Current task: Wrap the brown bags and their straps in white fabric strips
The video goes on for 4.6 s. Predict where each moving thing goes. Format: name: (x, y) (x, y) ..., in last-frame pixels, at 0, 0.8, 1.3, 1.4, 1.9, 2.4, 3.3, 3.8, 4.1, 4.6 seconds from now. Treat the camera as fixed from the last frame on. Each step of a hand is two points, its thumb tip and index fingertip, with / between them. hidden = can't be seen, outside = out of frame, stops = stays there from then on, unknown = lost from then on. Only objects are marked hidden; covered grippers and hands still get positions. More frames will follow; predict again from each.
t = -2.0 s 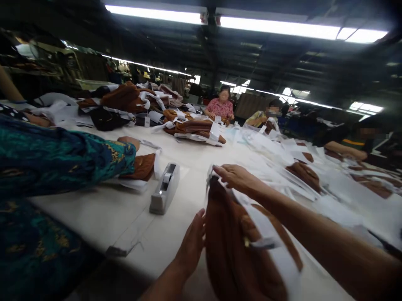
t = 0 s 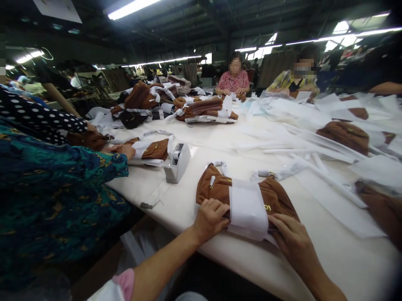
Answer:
brown bag with white-wrapped strap: (246, 205) (246, 208) (234, 198) (234, 197) (223, 180) (216, 183) (216, 183) (212, 183) stops
small white fabric piece: hidden hidden hidden hidden hidden (268, 194) (254, 216) (248, 212) (242, 212) (241, 211)
left hand: (231, 220)/(230, 209) (224, 221)/(231, 220) (238, 228)/(242, 221) (224, 215)/(234, 216) (263, 214)/(264, 198) (256, 207)/(258, 210) (251, 218)/(253, 201) (246, 220)/(244, 214) (242, 222)/(241, 220) (242, 231)/(242, 231)
right hand: (273, 226)/(268, 215) (269, 242)/(263, 230) (291, 208)/(283, 191) (296, 200)/(289, 185) (309, 189)/(294, 179) (299, 248)/(286, 227) (260, 224)/(252, 212) (252, 224)/(248, 209) (245, 226)/(246, 212) (241, 223)/(245, 226)

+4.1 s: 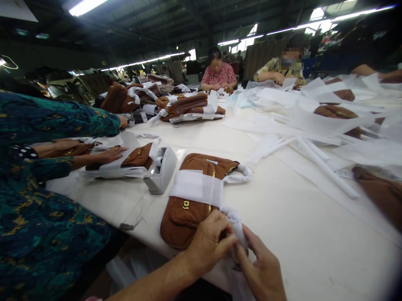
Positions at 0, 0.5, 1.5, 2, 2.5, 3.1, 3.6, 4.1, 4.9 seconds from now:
brown bag with white-wrapped strap: (195, 194) (194, 193) (195, 193) (197, 185) (198, 180) (200, 180) (199, 178) (198, 180) (195, 179)
small white fabric piece: (234, 227) (233, 225) (231, 233) (232, 208) (233, 206) (238, 203) (236, 204) (239, 207) (238, 210)
left hand: (235, 241)/(233, 240) (235, 253)/(236, 253) (224, 237)/(224, 234) (226, 212)/(227, 215) (228, 206)/(226, 209) (232, 197)/(235, 191) (234, 195)/(237, 191) (225, 215)/(233, 211) (235, 221)/(234, 223)
right hand: (239, 244)/(239, 224) (234, 241)/(238, 245) (231, 237)/(229, 234) (235, 212)/(233, 208) (233, 209)/(232, 207) (235, 205)/(235, 201) (235, 202)/(236, 207) (247, 204)/(239, 203) (238, 224)/(242, 202)

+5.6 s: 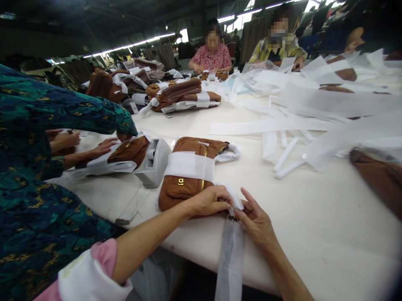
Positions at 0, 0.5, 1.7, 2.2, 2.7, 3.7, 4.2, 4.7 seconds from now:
brown bag with white-wrapped strap: (189, 171) (189, 172) (188, 173) (187, 173) (192, 168) (185, 172) (183, 172) (178, 173)
small white fabric piece: (234, 199) (235, 199) (234, 201) (294, 195) (300, 196) stops
left hand: (232, 208)/(233, 210) (233, 207)/(233, 207) (229, 219)/(222, 217) (236, 197)/(229, 205) (244, 178)/(242, 182) (240, 210)/(234, 189) (222, 191)/(223, 182) (209, 188)/(212, 183)
right hand: (237, 209)/(242, 189) (238, 210)/(241, 191) (245, 201)/(247, 185) (308, 191)/(320, 186) (250, 203)/(246, 201) (247, 203)/(241, 192) (227, 193)/(227, 181) (219, 190)/(220, 183)

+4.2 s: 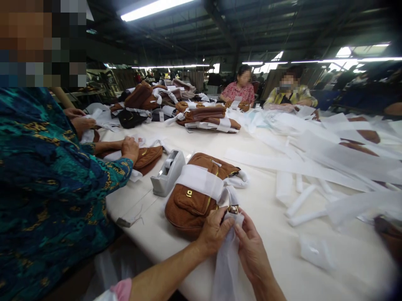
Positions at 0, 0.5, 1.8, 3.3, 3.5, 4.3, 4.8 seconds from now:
brown bag with white-wrapped strap: (199, 189) (194, 189) (197, 186) (193, 185) stops
small white fabric piece: (316, 252) (316, 252) (316, 252) (230, 218) (226, 218) (230, 214) (223, 209)
left hand: (235, 220)/(236, 211) (223, 214)/(225, 208) (223, 216)/(224, 207) (223, 219)/(222, 208) (224, 218)/(212, 196) (223, 213)/(196, 189) (211, 214)/(207, 193)
right hand: (240, 224)/(239, 211) (232, 219)/(233, 211) (224, 219)/(219, 205) (235, 208)/(227, 206) (234, 207)/(229, 203) (227, 215)/(225, 205) (224, 215)/(221, 208)

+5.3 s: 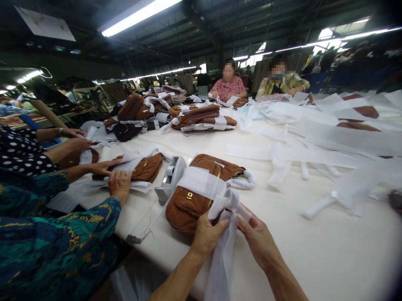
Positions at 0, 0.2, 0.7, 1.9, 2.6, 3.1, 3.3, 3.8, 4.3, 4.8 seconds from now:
small white fabric piece: (230, 209) (230, 208) (219, 214) (220, 216) (225, 224) (227, 221) (228, 225) (231, 216) stops
left hand: (230, 221)/(228, 208) (229, 220)/(229, 209) (229, 223)/(230, 211) (226, 220)/(229, 211) (232, 231)/(234, 235) (238, 235)/(237, 220) (238, 236)/(237, 221) (242, 241)/(234, 223) (234, 232)/(232, 221) (235, 233)/(235, 219)
right hand: (240, 216)/(236, 204) (245, 217)/(241, 207) (249, 236)/(239, 225) (257, 237)/(244, 235) (241, 229)/(231, 229) (239, 226)/(229, 207) (240, 228)/(235, 220) (238, 223)/(237, 228) (242, 221)/(243, 218) (238, 221)/(237, 221)

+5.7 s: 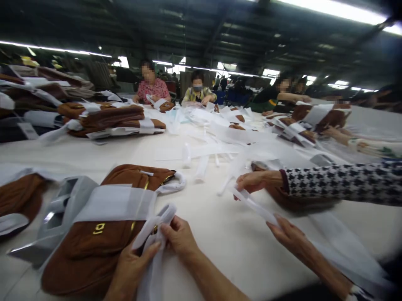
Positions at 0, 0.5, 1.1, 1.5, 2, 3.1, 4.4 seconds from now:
brown bag with white-wrapped strap: (110, 219) (115, 214) (111, 220) (110, 220) (109, 220) (117, 225) (117, 226)
small white fabric piece: (151, 230) (164, 220) (156, 226) (161, 231) (159, 230) (165, 228) (168, 236)
left hand: (159, 241)/(156, 229) (162, 239)/(160, 224) (156, 241)/(157, 224) (156, 250)/(162, 226) (160, 244)/(162, 223) (166, 229)/(172, 223) (173, 244)/(175, 237)
right hand: (160, 225)/(158, 224) (163, 219)/(167, 223) (157, 226)/(158, 228) (160, 227)/(163, 227) (170, 222)/(167, 228) (174, 231)/(174, 221) (174, 231)/(182, 238)

